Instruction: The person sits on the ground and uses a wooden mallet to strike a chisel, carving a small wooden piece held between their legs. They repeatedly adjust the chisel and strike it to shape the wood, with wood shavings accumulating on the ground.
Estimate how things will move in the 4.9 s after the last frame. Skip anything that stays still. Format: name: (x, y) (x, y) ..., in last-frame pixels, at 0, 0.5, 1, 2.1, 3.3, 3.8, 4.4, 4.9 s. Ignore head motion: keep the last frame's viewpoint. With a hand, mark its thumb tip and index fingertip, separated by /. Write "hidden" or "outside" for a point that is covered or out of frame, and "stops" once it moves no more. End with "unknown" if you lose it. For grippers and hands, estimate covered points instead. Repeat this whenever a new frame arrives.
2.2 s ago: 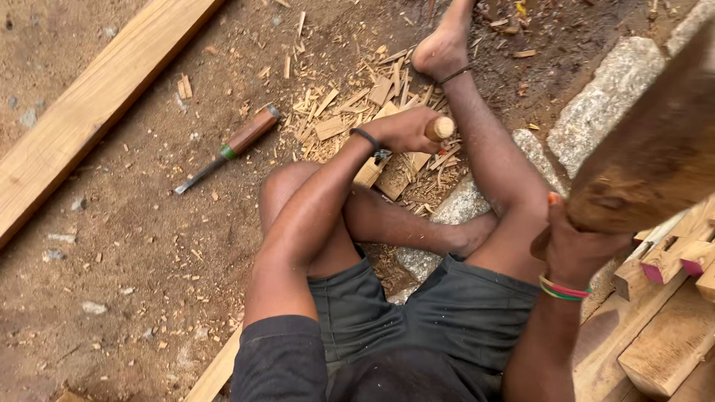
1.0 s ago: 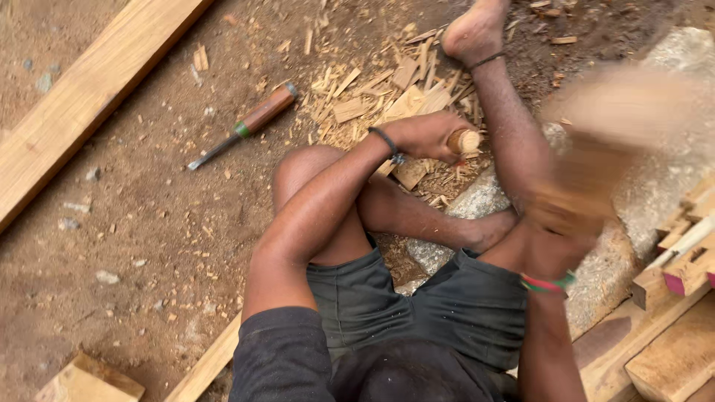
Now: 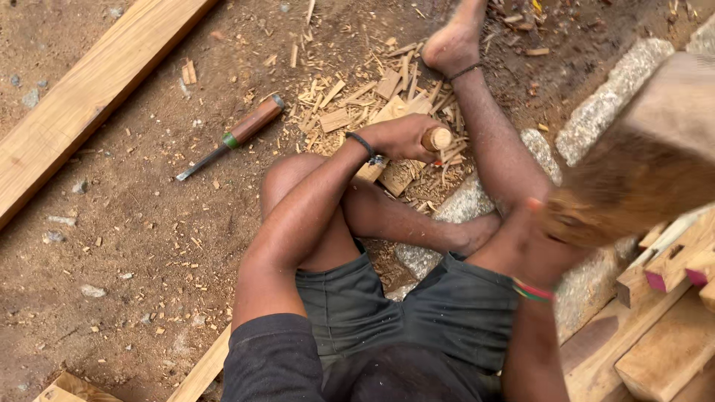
wooden mallet: (637, 162) (674, 202) (479, 132) (593, 169) (588, 198) (445, 127) (677, 174) (484, 139)
chisel with pale-topped wooden handle: (433, 141) (427, 144) (415, 135) (377, 111) (424, 145) (417, 141) (409, 136) (401, 141)
left hand: (437, 165)/(440, 147) (432, 166)/(430, 153) (426, 160)/(431, 142) (403, 126)/(392, 119) (433, 163)/(438, 143) (424, 159)/(434, 137) (414, 158)/(419, 141) (404, 157)/(411, 141)
right hand: (515, 209)/(559, 198) (594, 191)/(600, 197) (484, 199)/(527, 167) (524, 219)/(572, 208) (515, 230)/(563, 222) (474, 190)/(512, 167) (531, 185)/(549, 188) (482, 199)/(539, 182)

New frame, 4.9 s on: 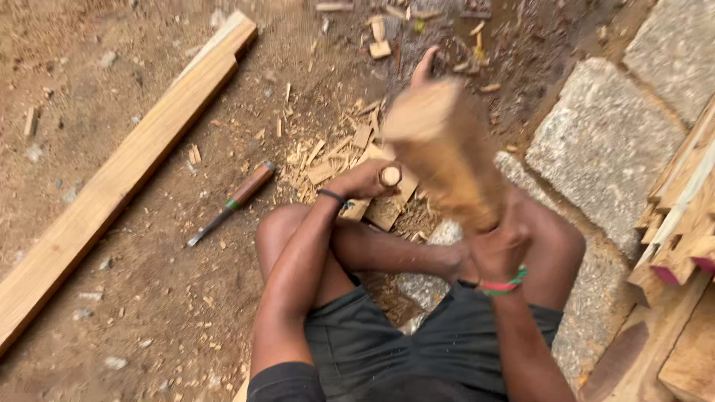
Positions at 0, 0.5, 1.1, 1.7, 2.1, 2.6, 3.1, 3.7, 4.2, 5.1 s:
wooden mallet: (447, 156) (440, 188) (589, 280) (562, 276) (598, 272) (624, 188) (474, 141) (543, 155) (526, 147) (422, 172)
chisel with pale-topped wooden handle: (389, 178) (378, 160) (383, 160) (397, 171) (404, 177) (406, 179) (405, 172) (406, 177) (403, 179) hidden
left hand: (393, 191)/(398, 176) (392, 180)/(388, 169) (404, 169)/(392, 165) (412, 185)/(402, 176) (414, 193)/(413, 179) (414, 195)/(413, 183) (413, 190)/(412, 175) (410, 192)/(411, 179) (406, 193)/(412, 166) (400, 186)/(405, 167)
right hand: (461, 209)/(504, 183) (445, 244)/(469, 210) (557, 308)/(568, 316) (541, 300)/(553, 312) (559, 292)/(562, 293) (529, 237)/(548, 232) (468, 219)/(518, 186) (484, 217)/(523, 201) (476, 217)/(516, 197) (448, 226)/(479, 192)

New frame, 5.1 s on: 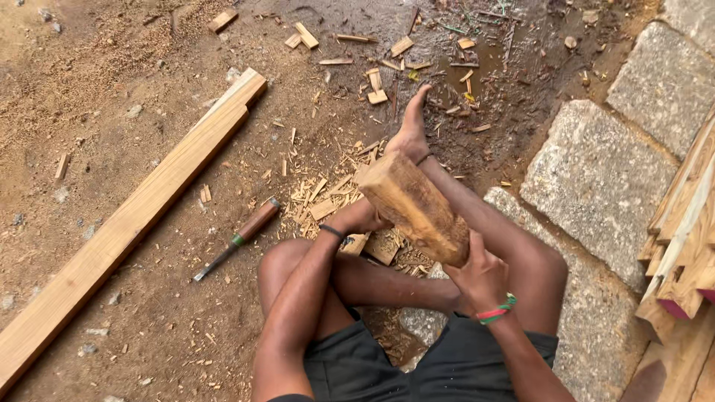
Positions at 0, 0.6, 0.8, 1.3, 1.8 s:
wooden mallet: (416, 210) (402, 214) (415, 194) (401, 219) (503, 206)
chisel with pale-topped wooden handle: hidden hidden (379, 207) (371, 202) (361, 197)
left hand: (397, 224)/(402, 207) (384, 228)/(382, 213) (388, 218)/(385, 209) (382, 222)/(379, 215) (380, 206)/(368, 203)
right hand: (444, 260)/(470, 226) (442, 261)/(462, 225) (445, 247)/(476, 210) (437, 256)/(457, 229) (463, 260)/(474, 255)

